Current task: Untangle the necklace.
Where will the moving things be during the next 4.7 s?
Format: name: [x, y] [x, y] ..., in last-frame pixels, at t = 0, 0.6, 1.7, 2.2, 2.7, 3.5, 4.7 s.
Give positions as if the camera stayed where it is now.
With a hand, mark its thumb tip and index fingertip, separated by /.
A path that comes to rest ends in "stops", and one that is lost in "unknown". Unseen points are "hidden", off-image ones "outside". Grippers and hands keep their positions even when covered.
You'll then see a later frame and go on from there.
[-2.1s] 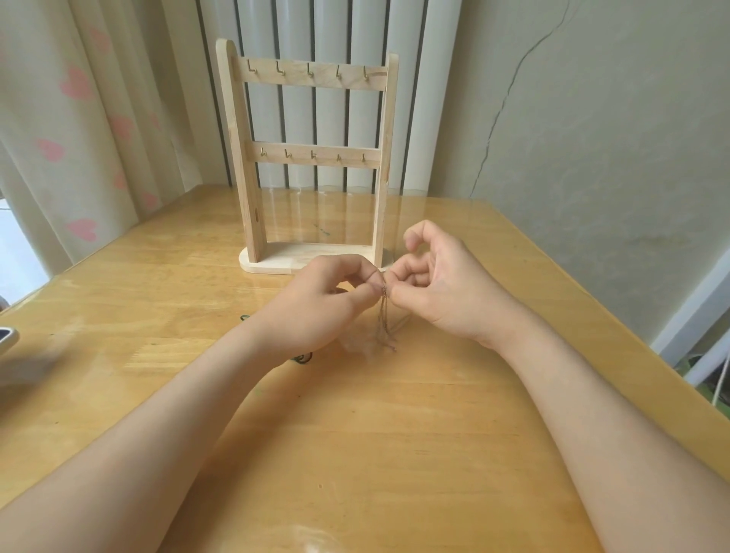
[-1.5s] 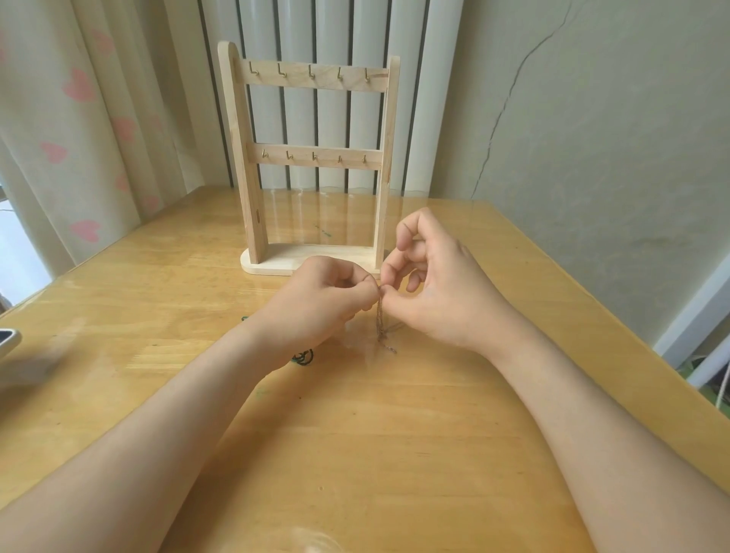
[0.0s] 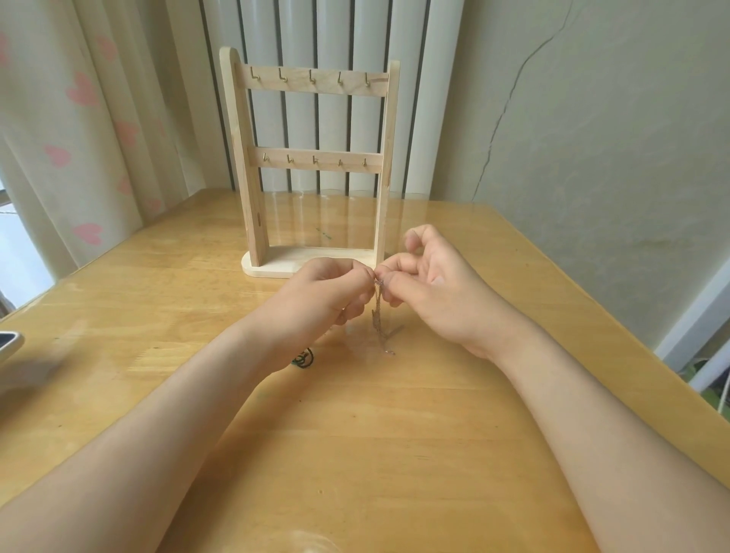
thin metal chain necklace with pendant: [379, 310] [370, 312] [383, 320] [383, 319] [383, 322] [379, 333] [370, 323]
left hand: [375, 275]/[366, 303] [370, 274]/[365, 296] [383, 310]/[370, 318] [385, 290]/[382, 303] [381, 297]/[369, 309] [382, 297]/[368, 288] [376, 287]/[380, 301]
right hand: [382, 273]/[402, 256] [372, 286]/[397, 257] [383, 300]/[401, 269] [388, 289]/[409, 259] [381, 291]/[402, 267] [379, 286]/[396, 255] [380, 285]/[396, 263]

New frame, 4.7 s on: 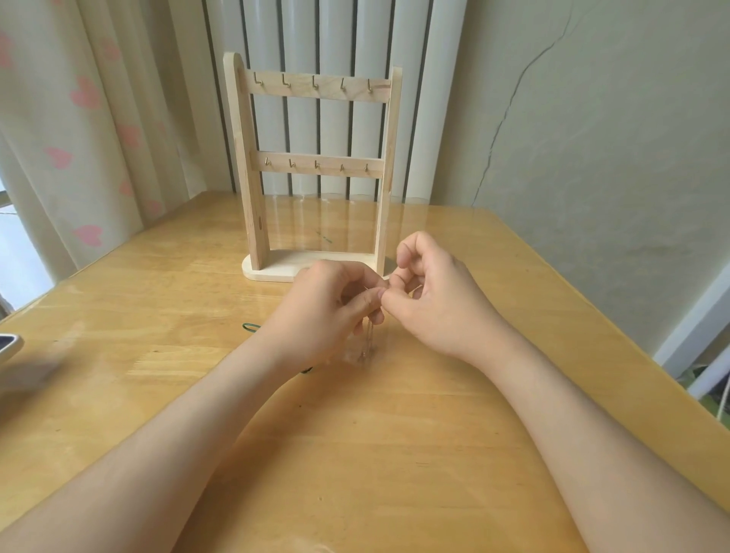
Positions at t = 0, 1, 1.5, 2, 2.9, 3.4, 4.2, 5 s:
thin metal chain necklace with pendant: [371, 328] [379, 329] [376, 330] [371, 314] [373, 313] [376, 312] [385, 285] [373, 290]
left hand: [377, 292]/[381, 307] [383, 297]/[387, 300] [379, 294]/[384, 303] [374, 277]/[372, 290] [371, 280]/[363, 297] [373, 283]/[364, 298] [331, 256]/[346, 271] [327, 269]/[340, 277]
right hand: [381, 290]/[397, 268] [389, 289]/[405, 264] [392, 297]/[396, 275] [394, 275]/[382, 276] [396, 278]/[403, 292] [396, 280]/[394, 280] [409, 247]/[405, 260] [383, 255]/[384, 264]

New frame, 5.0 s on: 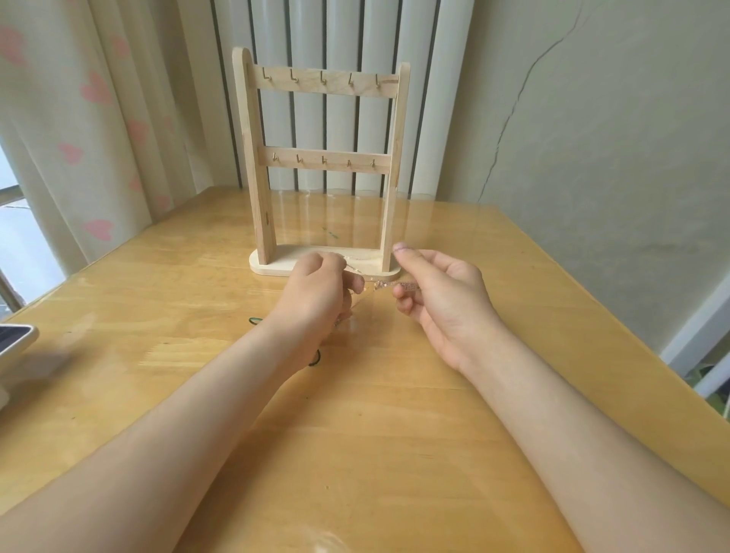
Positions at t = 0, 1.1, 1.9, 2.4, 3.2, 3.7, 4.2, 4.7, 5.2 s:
thin metal chain necklace with pendant: [380, 285] [384, 286] [388, 291] [394, 289] [385, 275] [385, 296] [349, 287] [378, 298] [376, 280]
left hand: [334, 263]/[346, 272] [347, 247]/[359, 263] [357, 232]/[373, 290] [371, 240]/[382, 292] [353, 211]/[377, 302] [340, 216]/[390, 291] [326, 206]/[381, 262] [381, 228]/[389, 280] [355, 213]/[359, 266]
right hand: [389, 251]/[390, 260] [429, 232]/[390, 264] [416, 241]/[383, 277] [430, 238]/[399, 269] [406, 245]/[397, 246] [389, 256]/[387, 262] [394, 278]/[390, 253] [405, 245]/[393, 255] [415, 234]/[407, 237]

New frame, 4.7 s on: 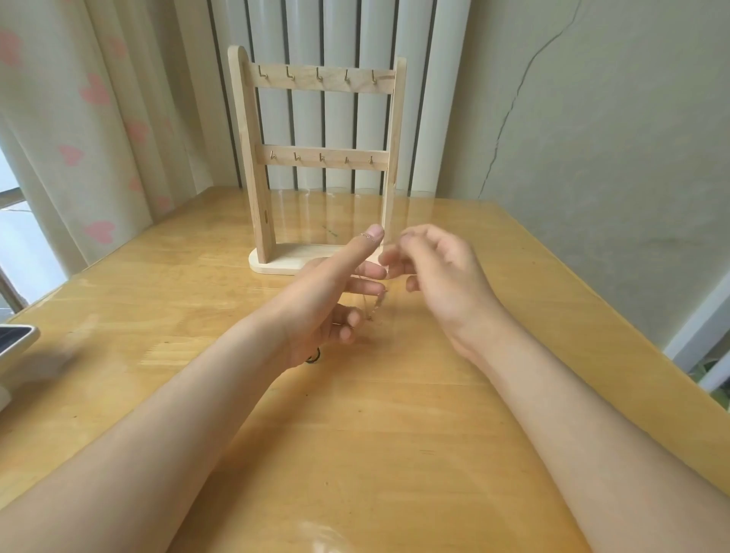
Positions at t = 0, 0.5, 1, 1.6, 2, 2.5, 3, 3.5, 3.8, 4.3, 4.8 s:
thin metal chain necklace with pendant: [376, 294] [375, 277] [390, 291] [396, 292] [392, 300] [378, 279] [385, 310] [401, 293] [403, 286] [397, 285] [400, 292]
left hand: [378, 224]/[387, 276] [352, 209]/[357, 263] [349, 235]/[331, 249] [347, 254]/[339, 253] [343, 238]/[346, 245] [368, 273]/[395, 226] [364, 292]/[373, 220] [395, 298]/[396, 301] [405, 296]/[394, 298] [396, 290]/[387, 292] [367, 269]/[366, 277]
right hand: [403, 241]/[392, 251] [413, 230]/[405, 233] [424, 238]/[416, 240] [422, 224]/[419, 228] [431, 238]/[423, 240] [421, 263]/[411, 267] [422, 257]/[413, 268] [422, 238]/[415, 245] [429, 230]/[424, 235] [425, 232]/[420, 239] [434, 240]/[429, 249]

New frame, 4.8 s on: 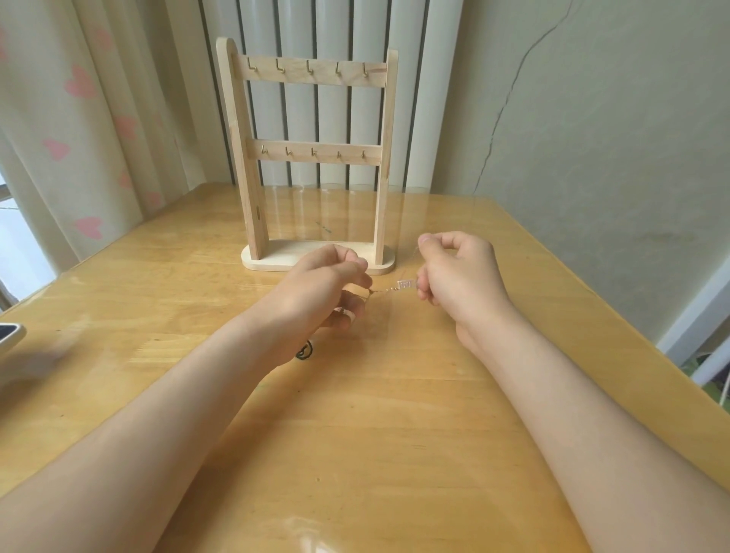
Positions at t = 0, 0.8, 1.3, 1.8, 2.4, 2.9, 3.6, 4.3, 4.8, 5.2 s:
thin metal chain necklace with pendant: [392, 287] [384, 314] [404, 348] [421, 348] [411, 349] [396, 300] [392, 307] [392, 305] [394, 298] [398, 302]
left hand: [359, 265]/[359, 273] [318, 276]/[362, 278] [342, 315]/[364, 287] [398, 336]/[407, 336] [401, 343]/[400, 346] [374, 285]/[381, 294] [387, 277]/[385, 291] [385, 291]/[381, 292] [380, 286]/[375, 292] [386, 287]/[382, 295]
right hand: [427, 235]/[422, 244] [433, 237]/[426, 231] [427, 307]/[411, 319] [429, 314]/[411, 322] [439, 333]/[436, 345] [404, 290]/[403, 296] [407, 280]/[402, 290] [408, 279]/[407, 292] [398, 281]/[393, 298] [405, 287]/[403, 301]

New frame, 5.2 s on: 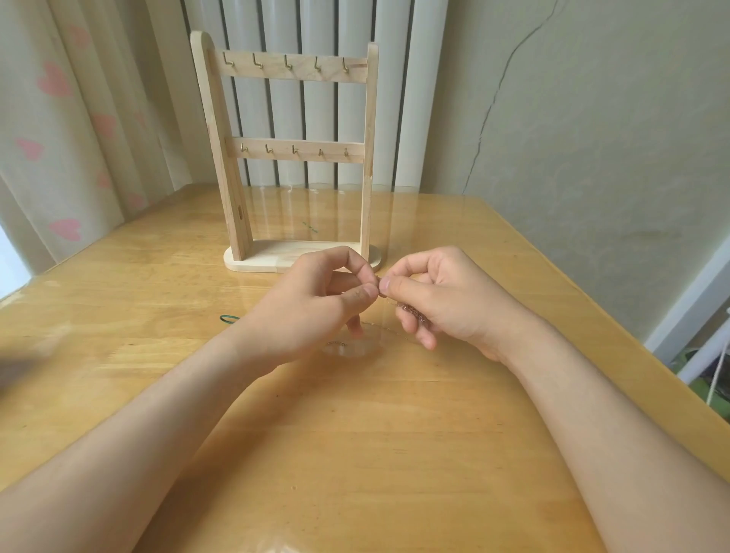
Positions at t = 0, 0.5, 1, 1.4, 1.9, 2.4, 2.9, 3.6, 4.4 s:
thin metal chain necklace with pendant: [380, 302] [380, 300] [369, 304] [379, 304] [377, 301] [376, 311] [368, 289] [365, 312] [355, 327]
left hand: [368, 286]/[364, 295] [371, 286]/[358, 306] [374, 281]/[368, 302] [378, 290]/[367, 305] [361, 311]/[369, 301] [361, 279]/[367, 317] [353, 275]/[357, 288] [345, 302]/[371, 283] [366, 279]/[380, 290]
right hand: [388, 286]/[385, 301] [382, 278]/[381, 301] [378, 293]/[378, 291] [385, 286]/[391, 299] [382, 295]/[396, 316] [381, 289]/[378, 306] [389, 279]/[385, 292] [396, 258]/[392, 268] [380, 272]/[370, 270]

